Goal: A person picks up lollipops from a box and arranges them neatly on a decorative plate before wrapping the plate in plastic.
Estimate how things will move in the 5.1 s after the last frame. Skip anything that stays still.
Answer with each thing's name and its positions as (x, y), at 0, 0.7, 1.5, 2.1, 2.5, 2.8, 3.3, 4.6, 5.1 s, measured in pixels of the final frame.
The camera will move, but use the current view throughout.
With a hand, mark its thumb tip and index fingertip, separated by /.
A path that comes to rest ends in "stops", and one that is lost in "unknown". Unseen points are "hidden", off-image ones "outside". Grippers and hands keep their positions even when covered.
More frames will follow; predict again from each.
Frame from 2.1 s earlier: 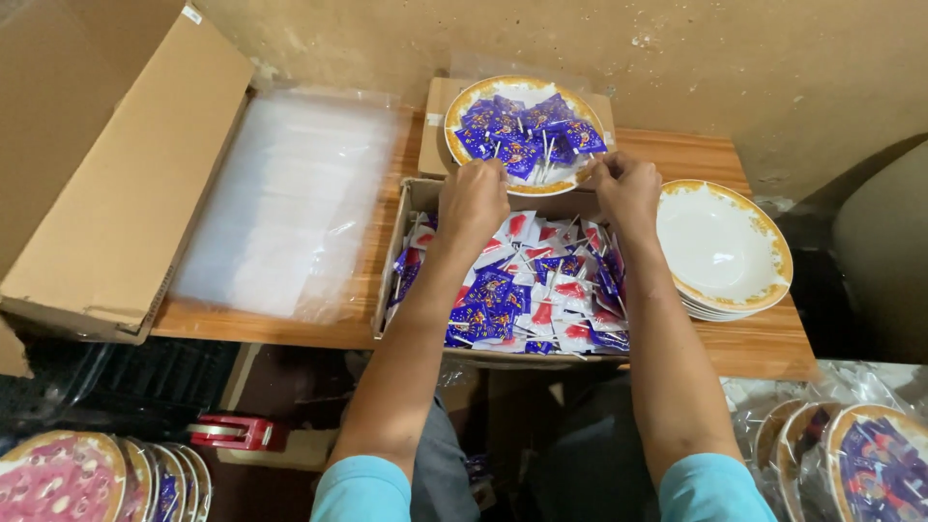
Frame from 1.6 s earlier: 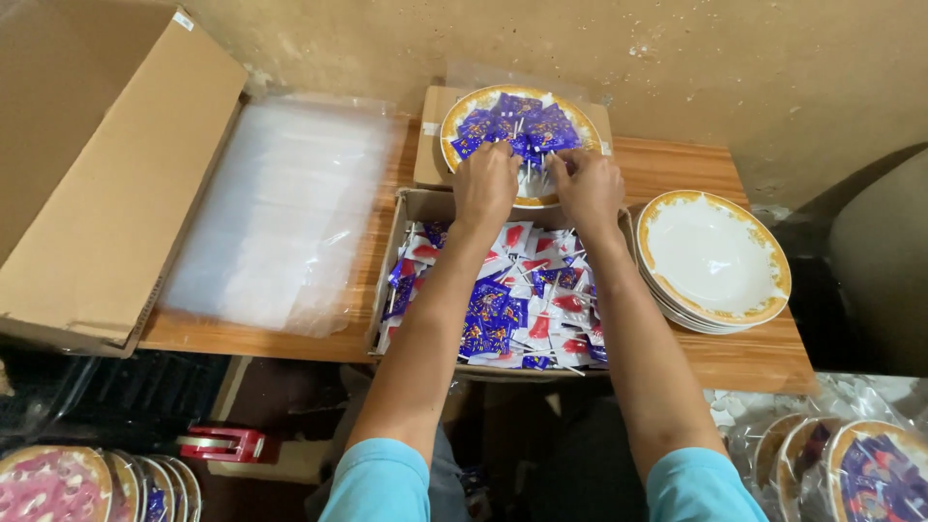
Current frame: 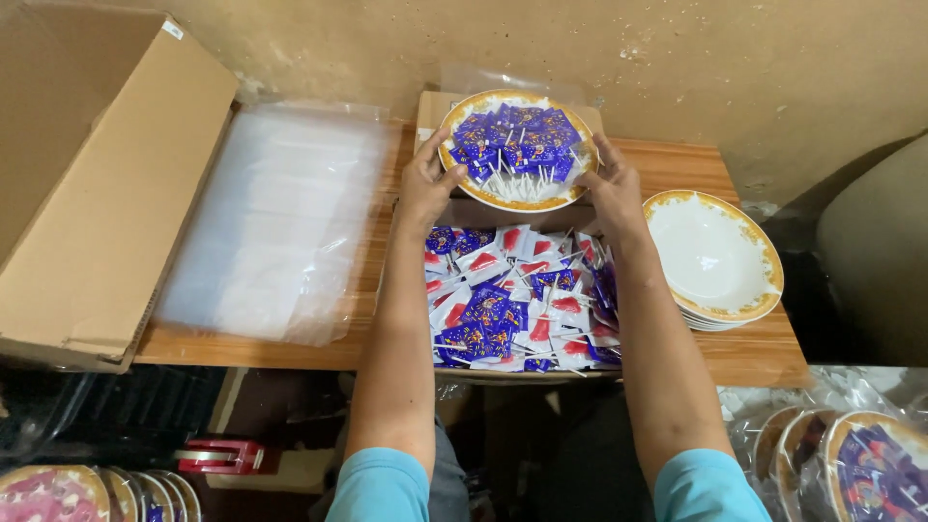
gold-rimmed plate of purple lollipops: (518, 151) (520, 149) (516, 139) (516, 140) (522, 135) (528, 134) (529, 126) (529, 126) (526, 134)
clear plastic wrapping bag: (518, 104) (520, 108) (516, 120) (516, 128) (523, 126) (529, 137) (530, 174) (526, 184) (526, 183)
left hand: (469, 172)/(446, 128) (477, 188)/(449, 126) (467, 167)/(440, 147) (472, 182)/(443, 132) (472, 180)/(464, 145) (484, 168)/(490, 159) (465, 223)/(480, 203) (461, 201)/(450, 169) (478, 148)/(467, 141)
right hand: (577, 186)/(596, 136) (586, 191)/(608, 135) (582, 167)/(604, 169) (563, 177)/(572, 187) (560, 176)/(577, 159) (558, 173)/(583, 161) (540, 174)/(573, 157) (596, 200)/(613, 175) (584, 176)/(611, 141)

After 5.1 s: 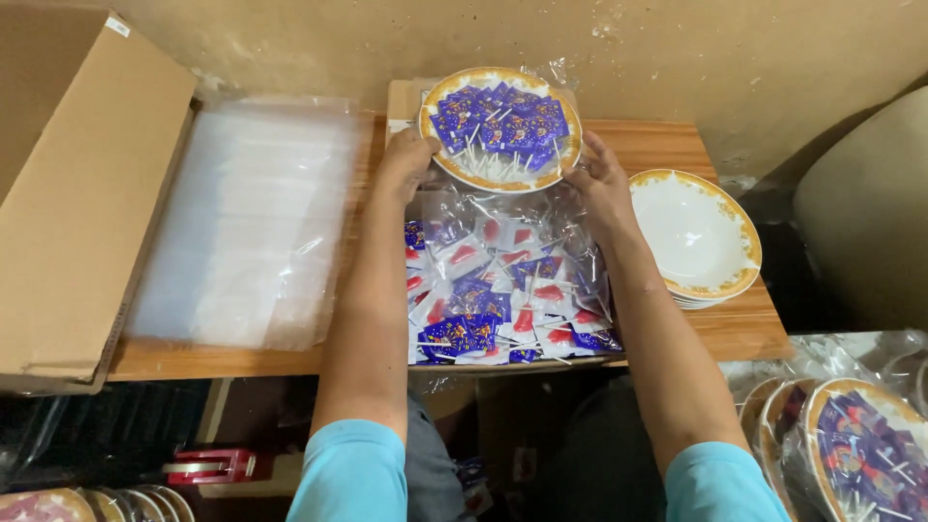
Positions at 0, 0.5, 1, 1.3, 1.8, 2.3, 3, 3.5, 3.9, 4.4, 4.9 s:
gold-rimmed plate of purple lollipops: (500, 129) (506, 110) (551, 143) (559, 179) (584, 172) (857, 242) outside outside outside outside outside
clear plastic wrapping bag: (503, 178) (508, 165) (547, 157) (556, 179) (575, 169) (839, 238) outside outside outside outside outside
left hand: (453, 145)/(442, 137) (443, 139)/(426, 124) (463, 171)/(451, 149) (483, 188)/(475, 173) (507, 148)/(519, 137) (790, 209)/(740, 150) outside outside outside (862, 258)/(861, 225) (624, 213)/(623, 190)
right hand: (561, 168)/(587, 131) (581, 190)/(550, 196) (627, 159)/(572, 157) (672, 172)/(613, 143) (680, 186)/(634, 157) outside outside outside outside outside (746, 249)/(751, 228)

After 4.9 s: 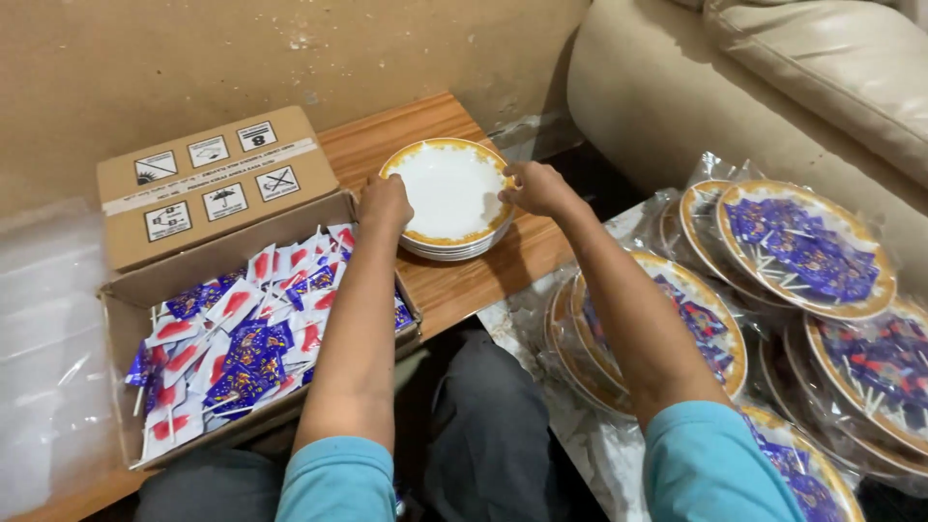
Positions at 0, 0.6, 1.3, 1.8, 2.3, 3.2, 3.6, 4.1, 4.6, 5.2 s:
empty white gold-rimmed plate: (447, 191) (457, 187) (223, 141) (243, 178) (236, 178) (251, 175) stops
clear plastic bag: (51, 355) (51, 355) (51, 355) (51, 355) (51, 355) (23, 344) outside (140, 141) (246, 183) (239, 178)
left hand: (402, 205)/(395, 184) (402, 194)/(390, 168) (134, 203)/(112, 144) (171, 235)/(148, 190) (98, 218)/(58, 198) outside outside (44, 242)/(46, 244) (146, 199)/(156, 203) (159, 242)/(77, 224)
right hand: (505, 195)/(504, 175) (508, 203)/(525, 191) (300, 150)/(297, 126) (303, 181)/(325, 147) (253, 157)/(254, 113) (75, 364)/outside outside outside (283, 206)/(291, 184) (290, 162)/(312, 165)

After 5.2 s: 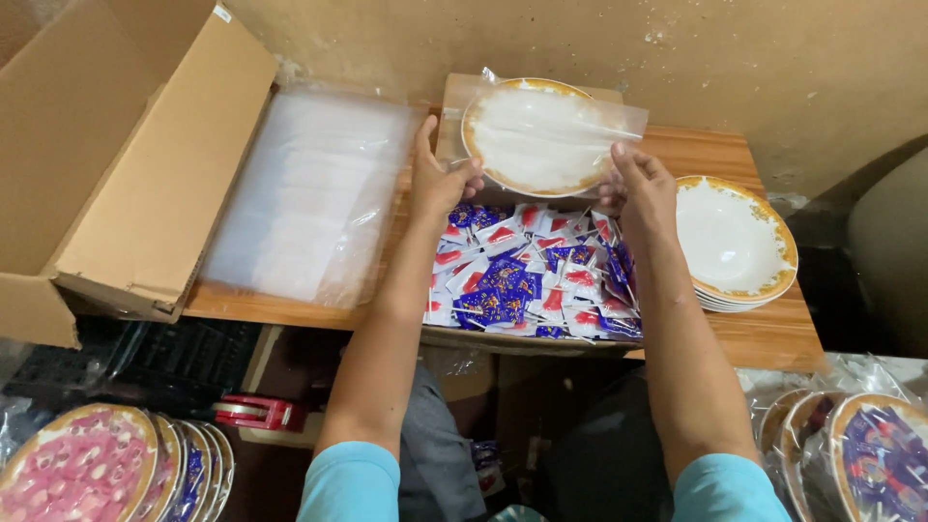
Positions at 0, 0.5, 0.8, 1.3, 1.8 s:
left hand: (477, 163)/(427, 119) (466, 142)/(465, 142) (488, 184)/(477, 131) (482, 132)/(485, 128) (489, 97)/(490, 93)
right hand: (616, 146)/(620, 155) (614, 152)/(617, 142) (635, 137)/(628, 138) (534, 161)/(519, 156) (537, 126)/(513, 120)

